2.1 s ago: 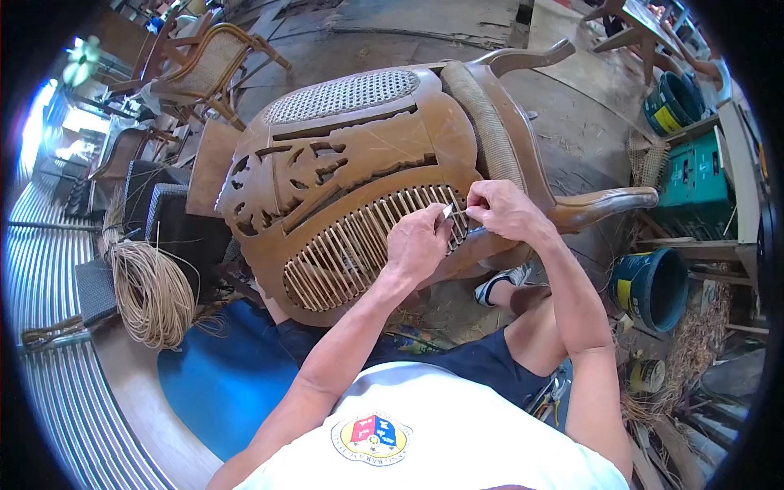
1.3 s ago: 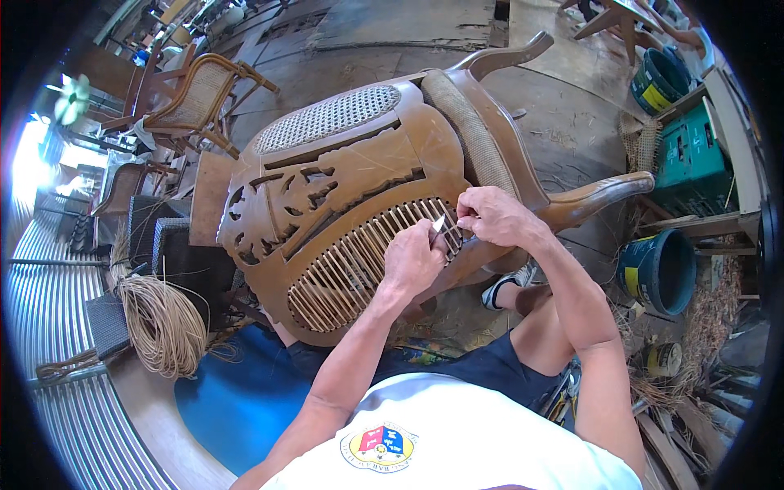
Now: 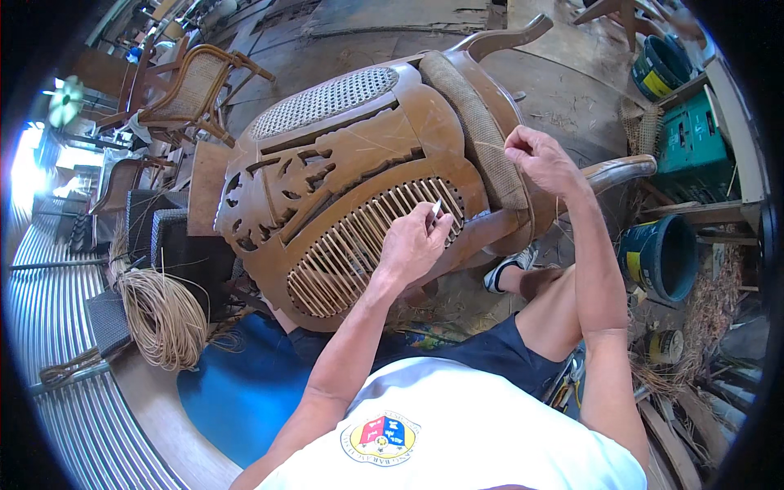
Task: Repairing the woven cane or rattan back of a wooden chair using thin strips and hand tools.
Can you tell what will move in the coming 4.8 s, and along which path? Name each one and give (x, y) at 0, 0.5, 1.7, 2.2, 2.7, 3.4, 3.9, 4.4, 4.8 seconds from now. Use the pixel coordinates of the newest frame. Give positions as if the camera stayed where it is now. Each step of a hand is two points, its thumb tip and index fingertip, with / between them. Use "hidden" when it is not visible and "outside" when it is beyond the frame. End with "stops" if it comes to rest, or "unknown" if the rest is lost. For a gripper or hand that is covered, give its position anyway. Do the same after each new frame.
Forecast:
small metal knife: (435, 211) (419, 204) (435, 216) (438, 215) (437, 216) (443, 214) (439, 216) (442, 219) (429, 229)
thin rattan strip: (500, 147) (475, 183) (464, 194) (466, 196) (468, 193) (465, 205) (461, 210) (452, 214) (452, 221)
left hand: (443, 218)/(435, 220) (413, 206)/(410, 208) (432, 218)/(420, 220) (435, 217)/(425, 220) (435, 220)/(424, 223) (443, 219)/(432, 221) (443, 221)/(434, 223) (446, 218)/(433, 224) (439, 227)/(423, 236)
right hand: (510, 153)/(512, 152) (484, 188)/(483, 188) (474, 195)/(479, 193) (478, 194)/(481, 193) (479, 193)/(482, 192) (478, 201)/(482, 199) (476, 205)/(479, 203) (460, 213)/(465, 212) (465, 212)/(469, 210)

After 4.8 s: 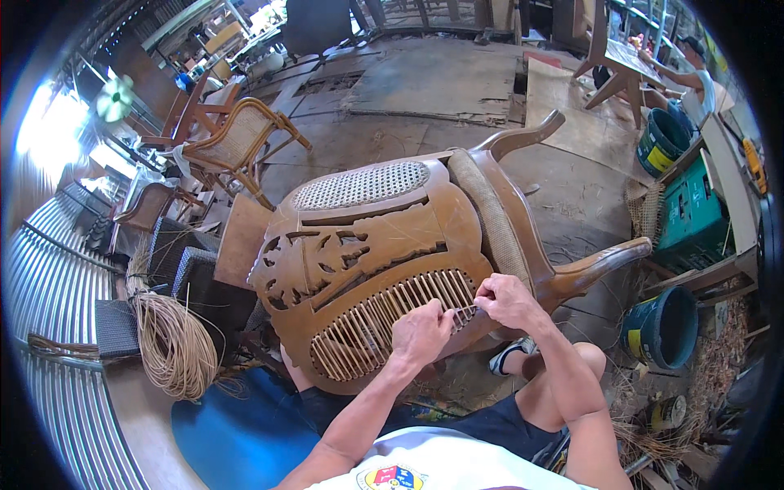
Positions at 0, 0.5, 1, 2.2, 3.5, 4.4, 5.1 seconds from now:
small metal knife: (446, 314) (431, 327) (445, 321) (447, 330) (453, 338) (447, 336) (446, 332)
thin rattan strip: (467, 307) (467, 315) (471, 314) stops
left hand: (455, 312)/(439, 319) (442, 329)/(427, 337) (450, 329)/(439, 325) (450, 334)/(438, 341) (457, 338)/(448, 339) (454, 335)/(443, 338) (454, 334)/(441, 337)
right hand: (479, 300)/(482, 298) (485, 309)/(487, 305) (488, 307)/(490, 304) (492, 305)/(495, 303) (496, 311)/(498, 306) unknown

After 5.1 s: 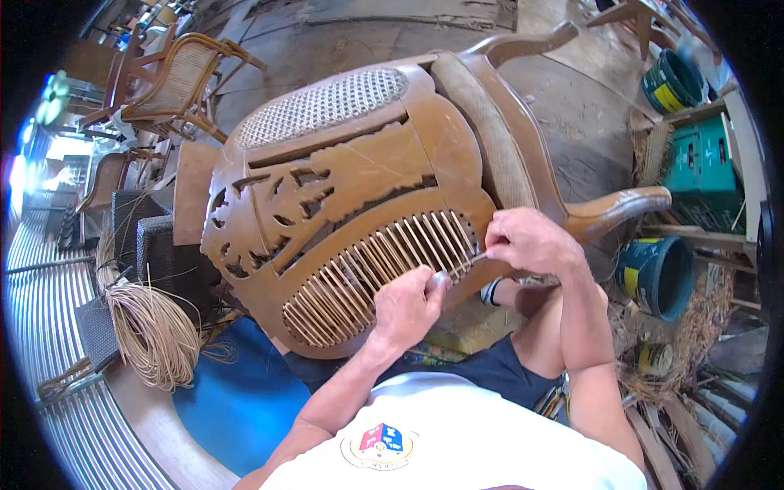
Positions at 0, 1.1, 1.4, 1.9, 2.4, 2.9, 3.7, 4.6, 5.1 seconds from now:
small metal knife: (436, 281) (437, 275) (434, 279) (342, 310) (268, 343) (271, 347) (277, 353) (252, 346) hidden
thin rattan strip: (470, 261) (466, 256) (467, 256) (425, 259) (396, 265) (399, 277) (398, 273) (449, 254) (402, 294)
left hand: (446, 283)/(431, 287) (450, 277)/(431, 285) (449, 279)/(430, 288) (353, 315)/(342, 324) (278, 339)/(274, 350) (280, 343)/(275, 356) (286, 348)/(282, 361) (259, 345)/(254, 350) (223, 271)/(226, 272)
right hand: (495, 253)/(494, 247) (490, 248)/(493, 243) (490, 251)/(493, 244) (494, 258)/(496, 250) (487, 245)/(494, 242) (489, 251)/(497, 250) (487, 253)/(495, 252) (660, 292)/(663, 293) (603, 171)/(609, 163)

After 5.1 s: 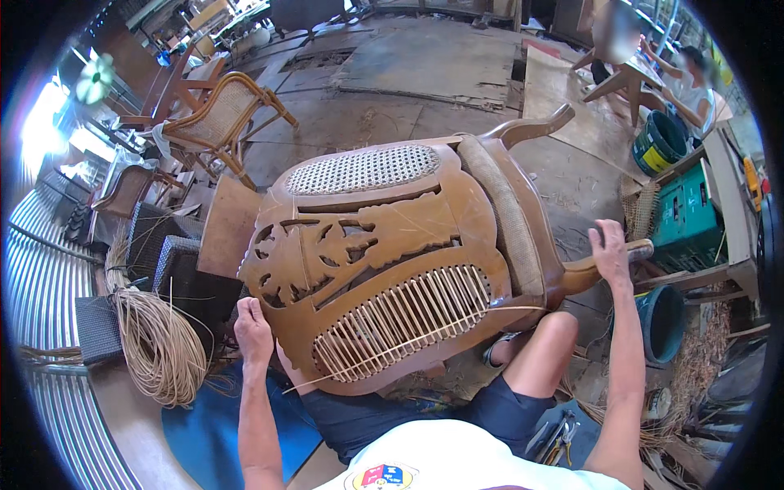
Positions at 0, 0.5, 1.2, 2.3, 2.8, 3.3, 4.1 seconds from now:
small metal knife: hidden hidden hidden (450, 308) (454, 307) (376, 341) (325, 365)
thin rattan strip: (431, 333) (431, 333) (431, 333) (474, 311) (478, 309) (441, 327) (418, 339)
left hand: (253, 301)/(253, 304) (256, 309)/(264, 317) (255, 305)/(260, 308) (457, 318)/(446, 305) (457, 318)/(446, 317) (385, 350)/(379, 351) (338, 366)/(331, 372)
right hand: (595, 233)/(600, 226) (603, 226)/(597, 242) (598, 225)/(595, 235) (503, 298)/(509, 290) (497, 305)/(503, 301) (498, 297)/(507, 293) (497, 294)/(508, 290)

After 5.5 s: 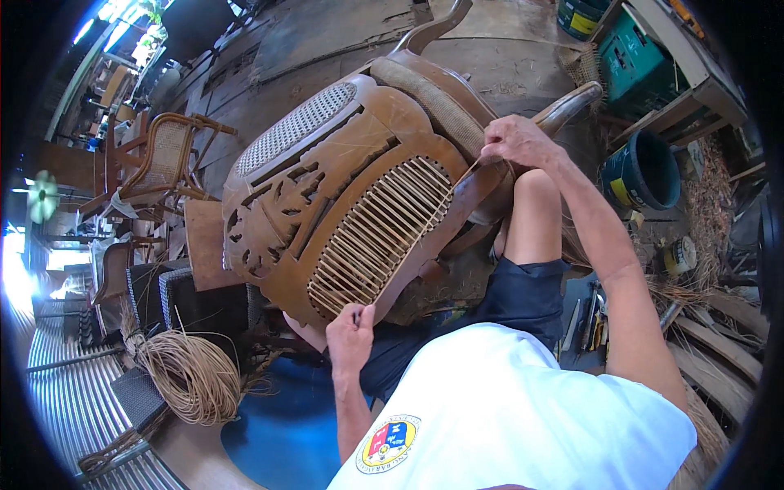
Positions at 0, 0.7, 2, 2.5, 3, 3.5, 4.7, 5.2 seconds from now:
small metal knife: (356, 317) (433, 214) (401, 258) (409, 260) (410, 262) (409, 264) stops
thin rattan strip: (426, 228) (495, 155) (434, 214) (439, 222) stops
left hand: (367, 306)/(362, 313) (436, 217)/(426, 224) (409, 252)/(403, 259) (415, 258)/(407, 267) stops
right hand: (486, 154)/(492, 147) (558, 103)/(568, 102) (459, 182)/(467, 176) (462, 189)/(471, 183) (467, 189)/(475, 183) stops

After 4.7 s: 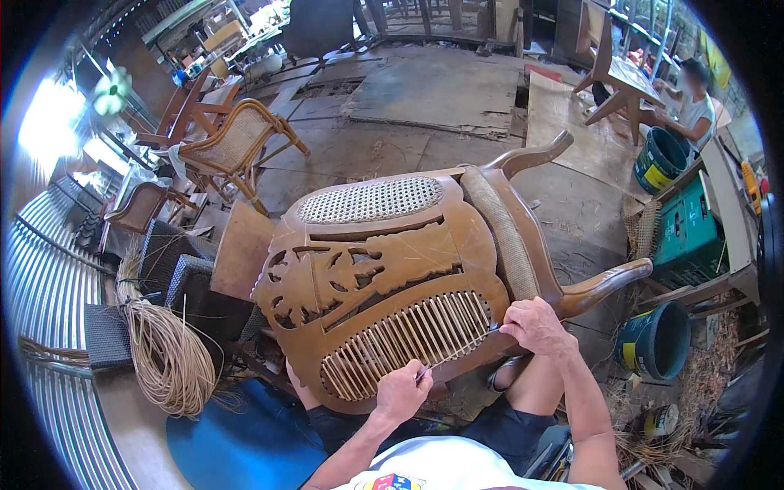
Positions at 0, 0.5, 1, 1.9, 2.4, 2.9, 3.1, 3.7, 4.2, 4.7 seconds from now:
small metal knife: (420, 375) (418, 376) (416, 365) (426, 384) (436, 336) (444, 318) (449, 302) (449, 292) (449, 297) (467, 322)
thin rattan strip: (464, 349) (463, 351) (461, 341) (464, 356) (475, 320) (483, 306) (478, 311) (476, 312) (471, 319) (476, 325)
left hand: (431, 373)/(421, 375) (429, 374)/(419, 376) (425, 364)/(415, 369) (439, 380)/(433, 376) (458, 333)/(451, 331) (459, 312)/(455, 326) (462, 307)/(456, 314) (456, 304)/(451, 311) (457, 308)/(455, 317) (469, 328)/(461, 325)
right hand: (502, 330)/(510, 327) (502, 332)/(510, 329) (501, 323)/(509, 320) (485, 337)/(480, 320) (489, 328)/(486, 326) (496, 309)/(497, 307) (494, 313)/(496, 310) (489, 313)/(495, 311) (484, 318)/(488, 316) (483, 323)/(489, 320)

